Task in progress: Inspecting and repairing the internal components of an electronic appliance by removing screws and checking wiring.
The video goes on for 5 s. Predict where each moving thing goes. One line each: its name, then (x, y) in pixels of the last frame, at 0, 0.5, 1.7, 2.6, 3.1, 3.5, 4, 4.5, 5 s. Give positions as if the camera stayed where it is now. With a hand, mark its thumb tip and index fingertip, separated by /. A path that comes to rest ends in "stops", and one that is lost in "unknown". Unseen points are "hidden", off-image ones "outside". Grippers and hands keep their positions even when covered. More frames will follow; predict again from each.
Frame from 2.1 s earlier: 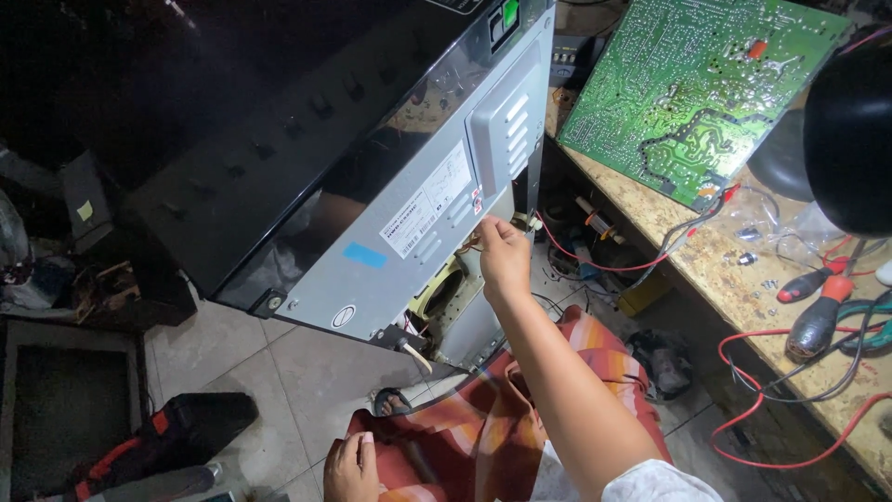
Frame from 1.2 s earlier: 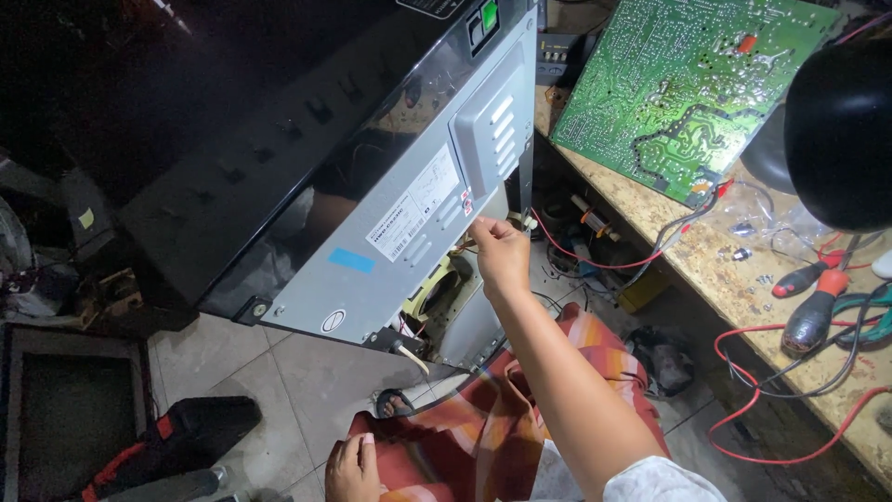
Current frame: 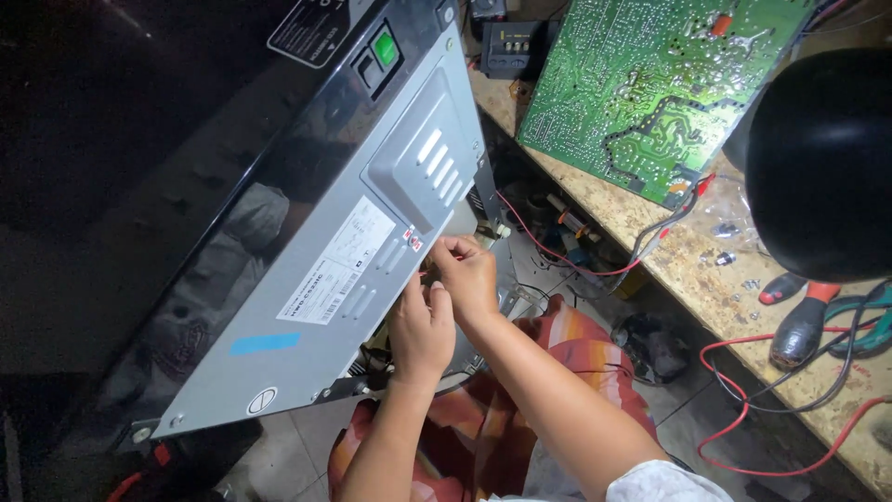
left hand: (439, 286)/(427, 261) (440, 276)/(450, 277) (443, 276)/(447, 305) (442, 279)/(448, 312) (456, 297)/(444, 267) (533, 346)/(542, 327) (619, 346)/(627, 326) (589, 358)/(592, 339) (556, 365)/(559, 343)
right hand: (429, 244)/(429, 247) (433, 243)/(424, 248) (434, 249)/(423, 250) (436, 249)/(424, 252) (481, 236)/(470, 255) (678, 277)/(689, 288) outside outside outside

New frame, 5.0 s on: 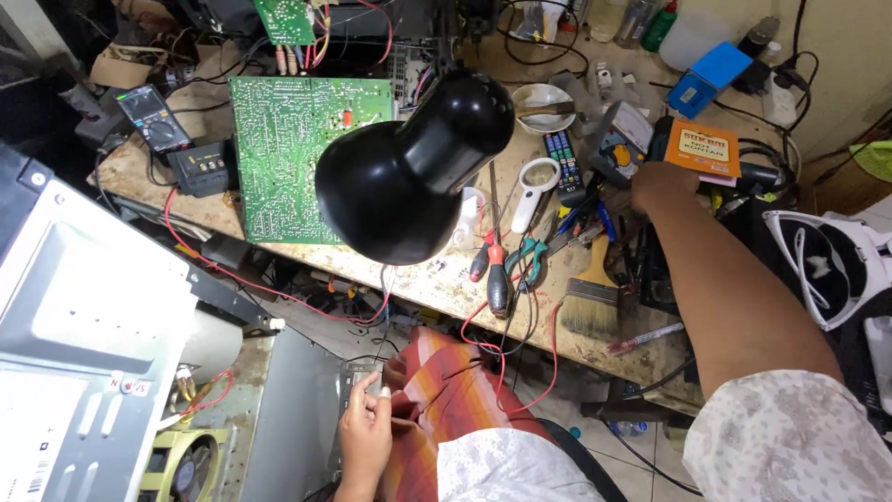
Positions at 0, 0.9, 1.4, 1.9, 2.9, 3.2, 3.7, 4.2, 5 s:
small rectangular metal component: hidden hidden hidden hidden (452, 296) (451, 294) (403, 295) (396, 295) (405, 280)
left hand: (383, 398)/(377, 378) (368, 413)/(360, 394) (368, 415)/(361, 396) (370, 418)/(361, 399) (462, 303)/(448, 287) (462, 303)/(446, 285) (417, 304)/(395, 289) (405, 305)/(387, 285) (407, 293)/(395, 278)
right hand: (648, 197)/(654, 194) (649, 206)/(652, 199) (647, 202)/(652, 196) (646, 195)/(651, 190) (466, 293)/(462, 294) (478, 280)/(470, 286) (448, 295)/(449, 288) (469, 294)/(471, 268) (485, 270)/(478, 265)

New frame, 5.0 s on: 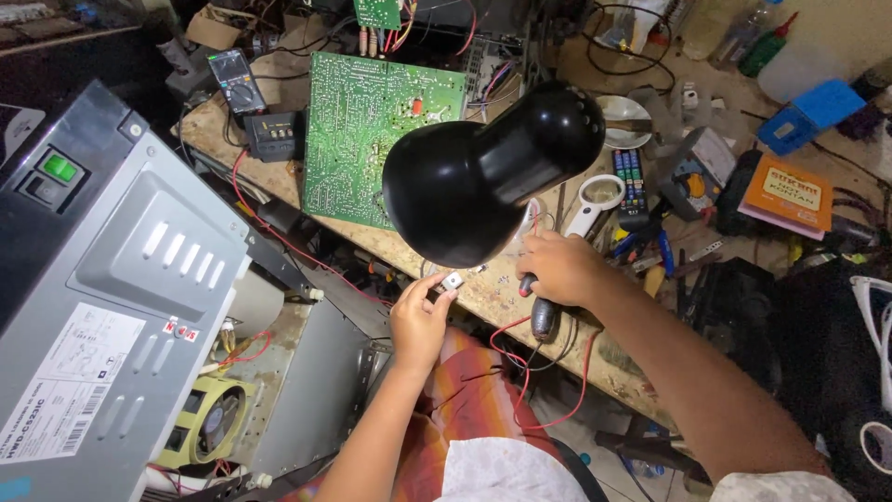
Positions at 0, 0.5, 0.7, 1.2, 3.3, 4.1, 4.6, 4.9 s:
small red and black screwdriver: (528, 280) (556, 247) (627, 193) hidden outside hidden hidden hidden
small rectangular metal component: (453, 280) (454, 272) (460, 270) (515, 238) hidden hidden hidden hidden
left hand: (453, 294)/(443, 277) (462, 285)/(448, 269) (470, 281)/(455, 266) (498, 266)/(484, 252) unknown
right hand: (534, 285)/(527, 278) (564, 252)/(548, 233) (628, 203)/(652, 169) (544, 319)/(537, 273) outside outside outside unknown

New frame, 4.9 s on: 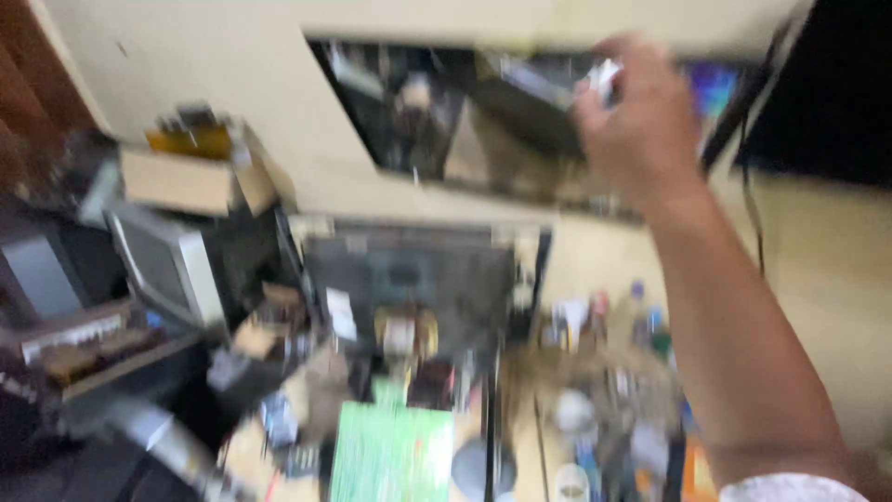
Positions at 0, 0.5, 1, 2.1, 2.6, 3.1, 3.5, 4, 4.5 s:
small red and black screwdriver: hidden (659, 408) outside outside outside outside outside outside outside
right hand: (589, 102)/(600, 57) (639, 394)/(645, 367) outside outside outside outside outside outside outside

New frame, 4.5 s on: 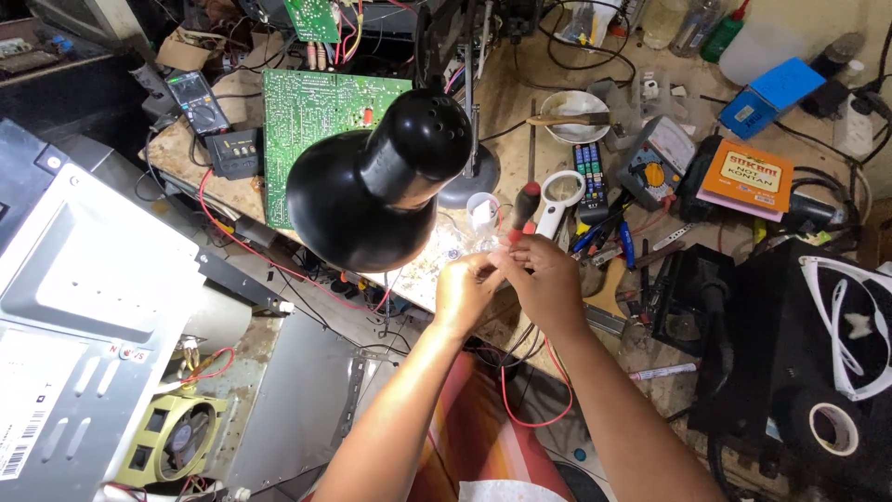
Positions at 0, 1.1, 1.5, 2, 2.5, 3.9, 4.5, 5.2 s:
small red and black screwdriver: (523, 213) (551, 226) (583, 286) (506, 424) (494, 410) (531, 441) (531, 440) (542, 437)
left hand: (510, 274)/(503, 269) (503, 276)/(501, 271) (487, 293)/(497, 295) (490, 304)/(497, 302) (486, 298)/(493, 294) (469, 311)/(458, 300) (422, 300)/(410, 283) (484, 285)/(477, 281)
right hand: (498, 258)/(506, 247) (511, 255)/(500, 243) (517, 283)/(502, 267) (499, 376)/(478, 354) (502, 378)/(490, 368) (526, 403)/(513, 402) (523, 404)/(511, 402) (539, 404)/(527, 399)

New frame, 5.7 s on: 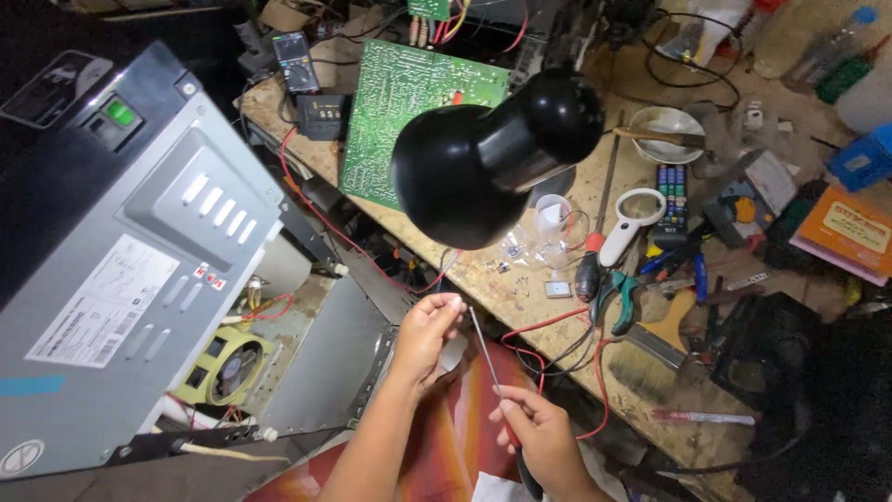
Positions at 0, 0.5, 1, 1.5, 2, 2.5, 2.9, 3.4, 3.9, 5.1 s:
small red and black screwdriver: (516, 439) (428, 445) (392, 475) (307, 486) (287, 467) (287, 438) (281, 426) (281, 424) (269, 430) (268, 428)
left hand: (453, 308)/(456, 300) (348, 335)/(359, 333) (329, 345)/(339, 348) (281, 328)/(285, 333) (265, 320)/(268, 313) (258, 318)/(259, 295) (259, 309)/(263, 289) (258, 304)/(267, 290) (259, 299)/(273, 292) (259, 297)/(269, 285)
right hand: (508, 408)/(495, 394) (413, 421)/(403, 416) (373, 432)/(368, 433) (298, 425)/(294, 424) (277, 407)/(270, 409) (274, 383)/(270, 386) (273, 369)/(265, 371) (271, 366)/(263, 368) (270, 371)/(263, 373) (273, 417)/(254, 429)

